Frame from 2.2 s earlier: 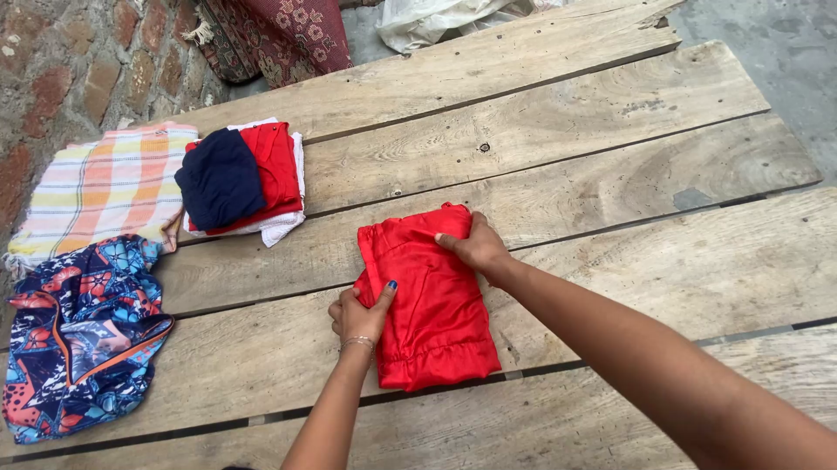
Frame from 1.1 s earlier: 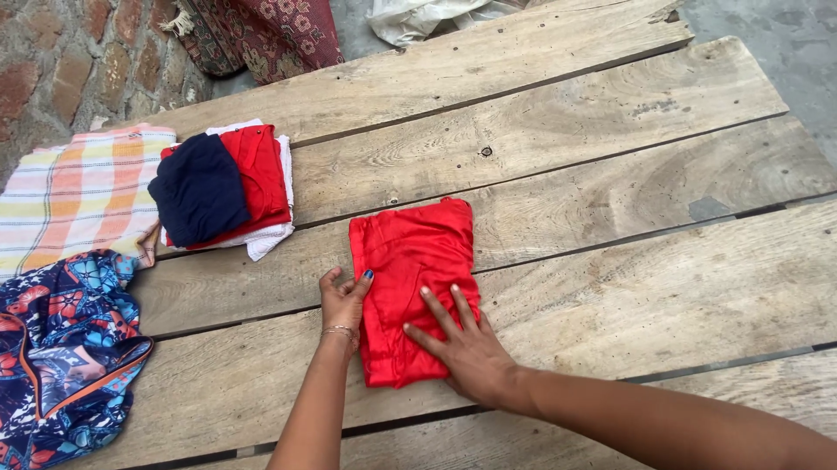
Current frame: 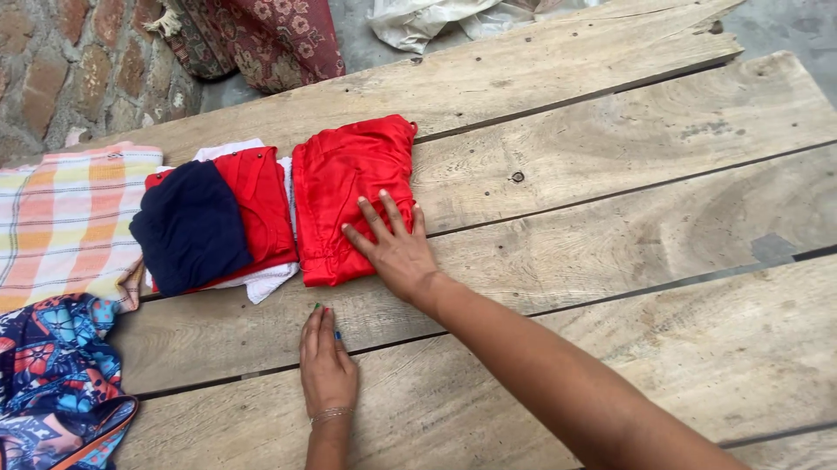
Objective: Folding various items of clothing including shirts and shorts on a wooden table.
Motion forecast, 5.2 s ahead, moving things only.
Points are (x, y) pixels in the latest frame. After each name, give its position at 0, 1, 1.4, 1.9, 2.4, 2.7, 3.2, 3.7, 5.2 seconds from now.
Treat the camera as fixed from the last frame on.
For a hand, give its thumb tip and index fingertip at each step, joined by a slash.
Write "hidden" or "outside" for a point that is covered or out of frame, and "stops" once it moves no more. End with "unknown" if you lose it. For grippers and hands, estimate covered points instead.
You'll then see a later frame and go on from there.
folded red satin shorts: (354, 198) (390, 268) stops
white panda-print T-shirt: hidden outside outside outside outside outside outside (589, 450) (546, 342)
left hand: (335, 344)/(328, 309) outside/(324, 464) outside outside outside unknown
right hand: (383, 253)/(344, 224) outside/(331, 462) outside outside outside outside outside/(440, 436) outside (636, 376)/(629, 358)

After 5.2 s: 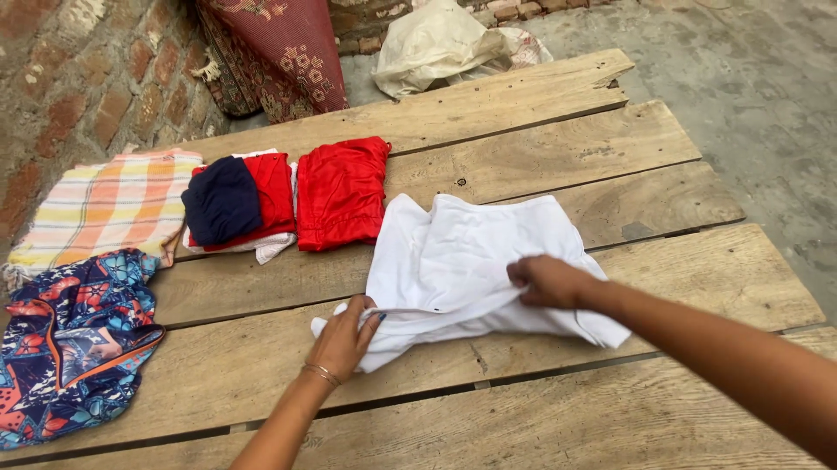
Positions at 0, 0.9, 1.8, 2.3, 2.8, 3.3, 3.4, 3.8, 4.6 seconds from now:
white panda-print T-shirt: (464, 274) (404, 293) (350, 360) (461, 332) (471, 335) (476, 335) (470, 332) (472, 334) (508, 289)
left hand: (372, 315)/(370, 308) (239, 219)/(259, 206) (73, 88)/(72, 72) (480, 227)/(513, 196) (362, 332)/(361, 310) (343, 285)/(320, 280) (350, 289)/(323, 290) (344, 289)/(334, 293) (199, 174)/(196, 161)
right hand: (525, 297)/(522, 286) (524, 181)/(517, 182) (484, 333)/(436, 311) (609, 340)/(639, 319) (617, 394)/(588, 362) (487, 255)/(468, 245) (475, 241)/(447, 228) (491, 248)/(484, 244) (661, 154)/(656, 138)

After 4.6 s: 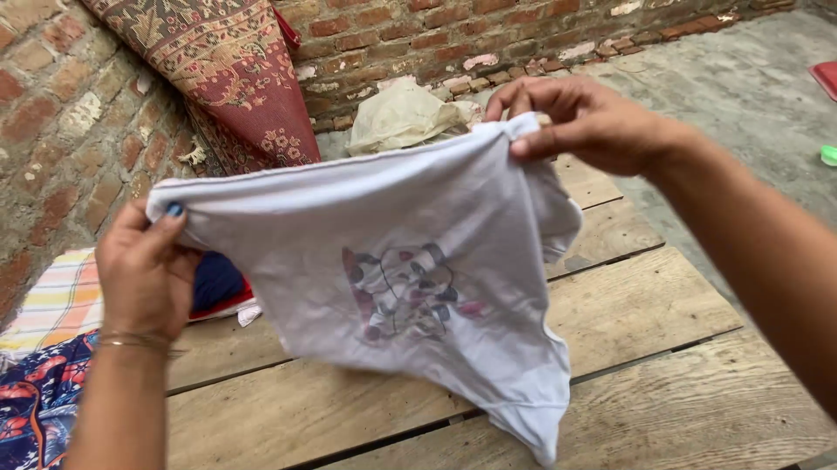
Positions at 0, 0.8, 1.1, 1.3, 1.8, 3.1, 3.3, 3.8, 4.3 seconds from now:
folded red satin shorts: (312, 229) (312, 229) (312, 229) (312, 229) (312, 229) (312, 229) (312, 229) (312, 229) (310, 201)
white panda-print T-shirt: (418, 268) (415, 255) (421, 140) (444, 219) (460, 312) (483, 336) (487, 351) (496, 323) (479, 297)
left hand: (178, 212)/(175, 202) (259, 152)/(241, 129) (245, 105)/(220, 67) (302, 275)/(304, 245) (332, 442)/(344, 420) outside/(373, 455) outside (325, 289)/(329, 299) (325, 255)/(324, 259)
right hand: (509, 157)/(514, 149) (539, 99)/(544, 84) (578, 23)/(582, 20) (558, 234)/(541, 216) (566, 434)/(550, 425) (432, 389)/(423, 373) (391, 344)/(386, 332) (357, 261)/(370, 247) (353, 269)/(365, 243)

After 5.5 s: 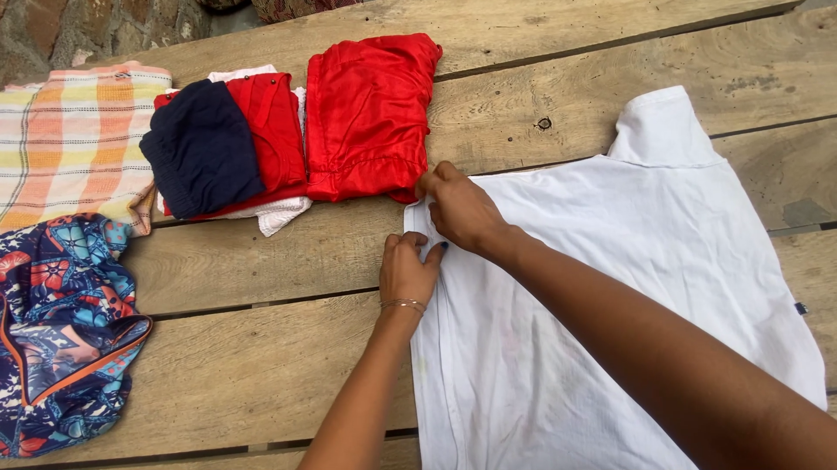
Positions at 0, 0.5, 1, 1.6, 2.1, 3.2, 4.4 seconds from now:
white panda-print T-shirt: (608, 307) (614, 312) (617, 317) (610, 318) (612, 333) (607, 331) (598, 356)
left hand: (440, 247)/(422, 243) (437, 253)/(427, 250) (439, 266)/(419, 237) (419, 265)/(400, 244) (411, 276)/(400, 250) (405, 270)/(394, 251) outside
right hand: (438, 212)/(424, 187) (431, 212)/(418, 203) (434, 197)/(428, 189) (426, 204)/(426, 177) (451, 392)/(436, 376) outside outside

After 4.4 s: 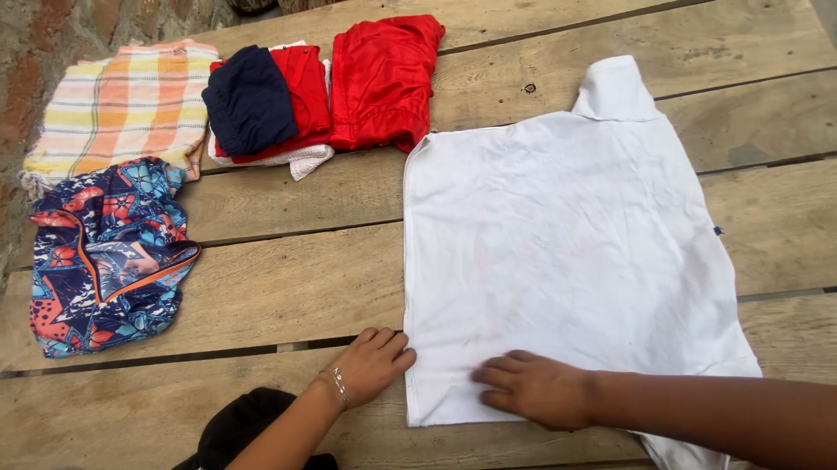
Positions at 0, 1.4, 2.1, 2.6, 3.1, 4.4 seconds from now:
white panda-print T-shirt: (562, 261) (530, 245) (526, 234) (514, 231) (493, 258) (492, 262)
left hand: (392, 367)/(404, 361) (385, 308)/(392, 306) (391, 284)/(373, 277) (385, 329)/(362, 322) (347, 353)/(345, 350) (535, 311)/(524, 295)
right hand: (516, 409)/(485, 396) (670, 291)/(660, 263) (667, 239)/(670, 198) (677, 315)/(695, 280) (678, 353)/(674, 322) (667, 362)/(663, 299)

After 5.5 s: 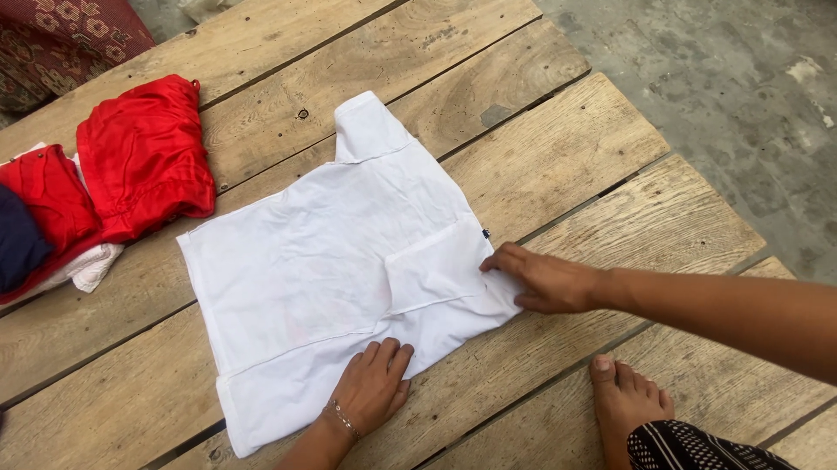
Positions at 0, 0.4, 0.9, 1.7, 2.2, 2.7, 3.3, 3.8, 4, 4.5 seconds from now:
white panda-print T-shirt: (343, 277) (342, 280) (347, 270) (367, 264) (373, 257) (376, 255) (378, 260) (366, 264) (365, 265) (357, 273)
left hand: (405, 381)/(408, 351) (391, 398)/(395, 379) (366, 410)/(376, 388) (299, 353)/(300, 348) (287, 384)/(255, 362) (267, 406)/(261, 408) (272, 431)/(257, 411) (356, 399)/(351, 359) (400, 386)/(420, 363) (406, 393)/(419, 362)
right hand: (515, 306)/(481, 269) (523, 293)/(501, 285) (510, 295)/(485, 291) (426, 279)/(427, 273) (431, 301)/(409, 298) (427, 343)/(400, 313) (443, 360)/(389, 317) (483, 357)/(469, 332) (492, 339)/(488, 332) (490, 330)/(491, 321)

